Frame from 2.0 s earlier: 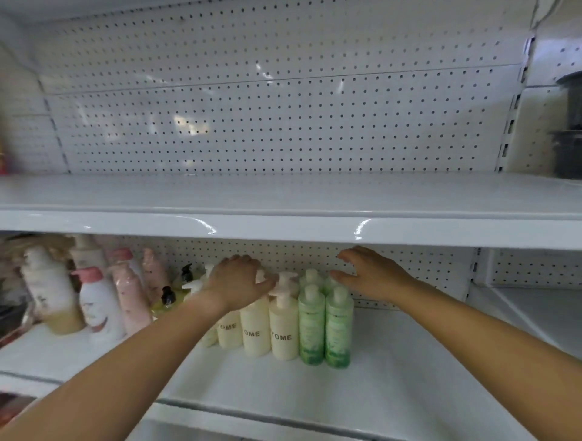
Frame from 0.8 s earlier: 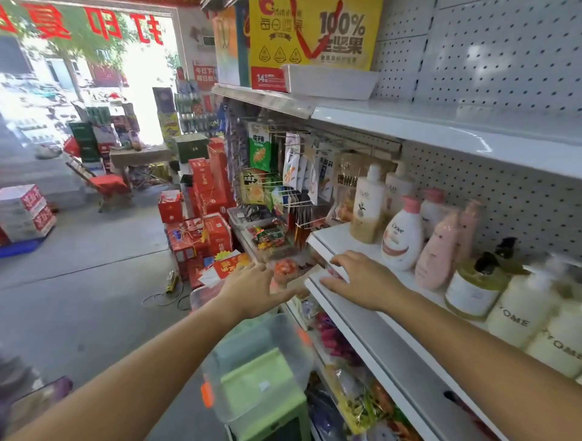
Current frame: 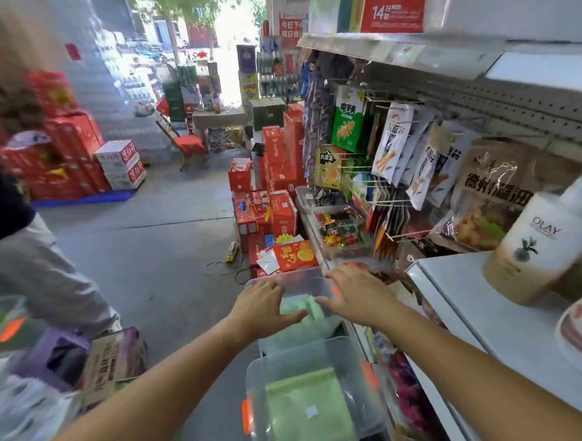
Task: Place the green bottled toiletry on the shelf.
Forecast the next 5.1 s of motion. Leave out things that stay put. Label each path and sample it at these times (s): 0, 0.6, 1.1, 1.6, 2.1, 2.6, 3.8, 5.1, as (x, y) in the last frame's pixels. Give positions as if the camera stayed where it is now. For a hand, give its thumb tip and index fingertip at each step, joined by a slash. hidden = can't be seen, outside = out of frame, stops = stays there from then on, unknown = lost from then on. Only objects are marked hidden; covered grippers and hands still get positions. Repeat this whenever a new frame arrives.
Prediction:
green toiletry bottle: hidden (275, 323) (275, 323) (275, 323) (275, 323) (271, 321) (273, 220) (390, 189)
green toiletry bottle: hidden (292, 319) (292, 319) (292, 319) (292, 319) (285, 321) (310, 212) (465, 207)
left hand: (307, 309)/(284, 293) (282, 273)/(263, 274) (274, 293)/(261, 298) (281, 317)/(270, 321) (290, 326)/(272, 332) (287, 335)/(269, 334) (288, 235)/(273, 227) (406, 216)/(390, 185)
right hand: (316, 296)/(326, 273) (291, 268)/(297, 260) (282, 295)/(290, 290) (289, 314)/(295, 305) (289, 330)/(299, 321) (285, 336)/(293, 329) (299, 224)/(310, 210) (411, 213)/(473, 203)

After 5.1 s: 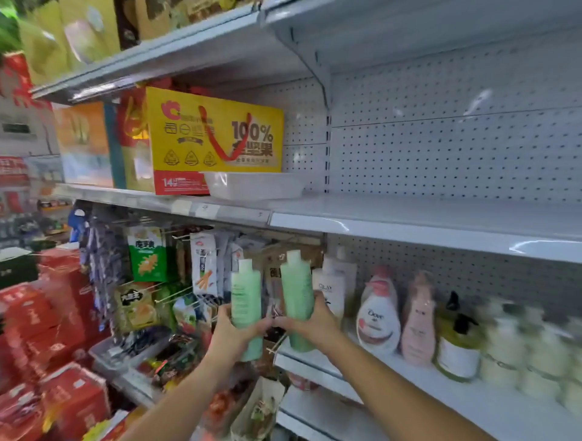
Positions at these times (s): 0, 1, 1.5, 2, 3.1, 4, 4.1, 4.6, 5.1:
green toiletry bottle: (246, 309) outside outside outside outside outside outside outside outside
green toiletry bottle: (297, 300) outside outside outside outside outside outside outside outside
left hand: (272, 324)/(245, 306) outside/(566, 344) outside outside outside outside outside outside outside
right hand: (276, 321)/(301, 296) outside outside outside outside outside outside outside outside

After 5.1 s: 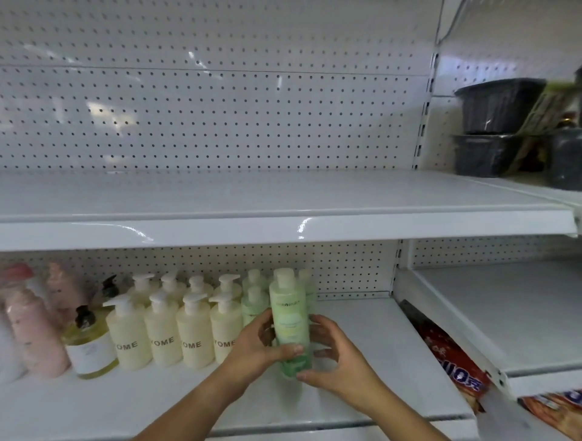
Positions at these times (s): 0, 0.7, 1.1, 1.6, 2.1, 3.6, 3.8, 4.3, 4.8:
green toiletry bottle: (290, 323) (315, 333) (315, 324) (309, 322) (309, 322) (311, 337) (311, 337) hidden hidden
left hand: (303, 352)/(291, 314) (312, 335)/(296, 292) (312, 315)/(298, 275) (315, 309)/(302, 268) (313, 315)/(305, 271) (238, 302)/(221, 285) (151, 348)/(121, 329) outside unknown
right hand: (295, 375)/(308, 319) (308, 367)/(318, 327) (309, 353)/(319, 315) (303, 347)/(314, 313) (302, 348)/(312, 316) (288, 288)/(292, 263) (213, 310)/(216, 273) outside outside

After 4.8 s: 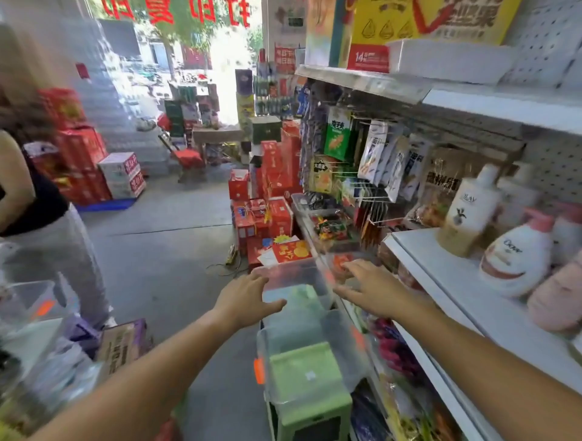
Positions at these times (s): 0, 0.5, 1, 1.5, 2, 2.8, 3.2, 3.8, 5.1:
green toiletry bottle: hidden (302, 298) (302, 298) (302, 298) (302, 298) (300, 298) (299, 299) (294, 287) (318, 169)
green toiletry bottle: hidden (312, 296) (312, 296) (312, 296) (312, 296) (309, 295) (309, 296) (308, 279) (357, 179)
left hand: (287, 298)/(269, 277) (293, 262)/(279, 255) (291, 257)/(279, 256) (294, 283)/(285, 285) (301, 298)/(294, 301) (308, 301)/(294, 305) (306, 306)/(292, 303) (296, 291)/(293, 290) (319, 184)/(325, 173)
right hand: (334, 286)/(342, 263) (316, 252)/(321, 240) (307, 252)/(312, 246) (304, 277)/(309, 274) (312, 298)/(316, 294) (308, 306)/(317, 297) (306, 310)/(318, 299) (303, 288)/(309, 285) (344, 198)/(362, 179)

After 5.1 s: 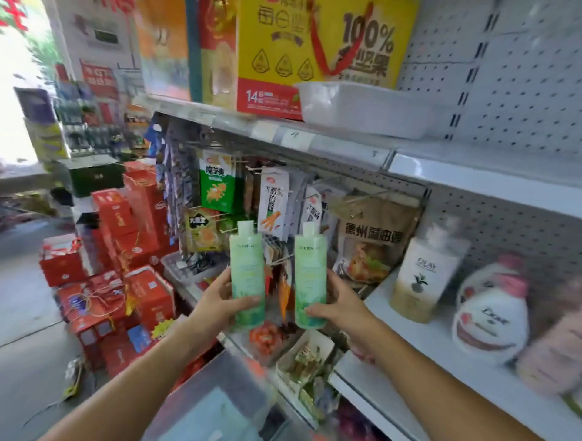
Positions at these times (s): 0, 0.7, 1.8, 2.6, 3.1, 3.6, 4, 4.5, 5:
green toiletry bottle: (247, 275) outside hidden hidden hidden hidden hidden hidden hidden
green toiletry bottle: (310, 275) outside hidden hidden hidden outside outside outside outside
left hand: (264, 306)/(254, 271) outside unknown
right hand: (302, 310)/(312, 269) outside unknown

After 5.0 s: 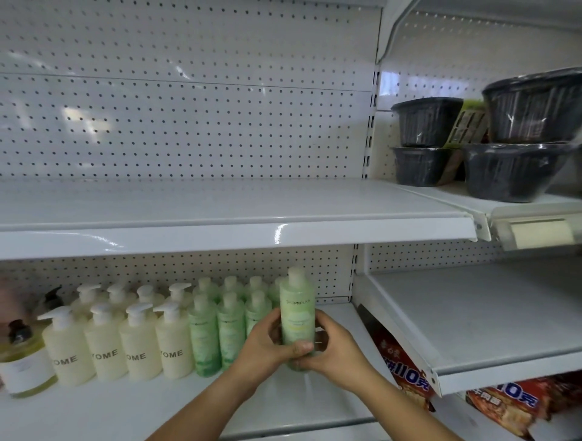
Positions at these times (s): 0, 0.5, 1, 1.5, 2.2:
green toiletry bottle: (297, 317) (292, 325) (288, 328) stops
left hand: (312, 349)/(302, 312) (274, 315)/(260, 276) (279, 321)/(267, 284) (277, 325)/(267, 288) (271, 315)/(263, 296)
right hand: (291, 365)/(296, 314) (282, 360)/(293, 320) (278, 364)/(288, 328) (277, 366)/(287, 334) (272, 366)/(280, 338)

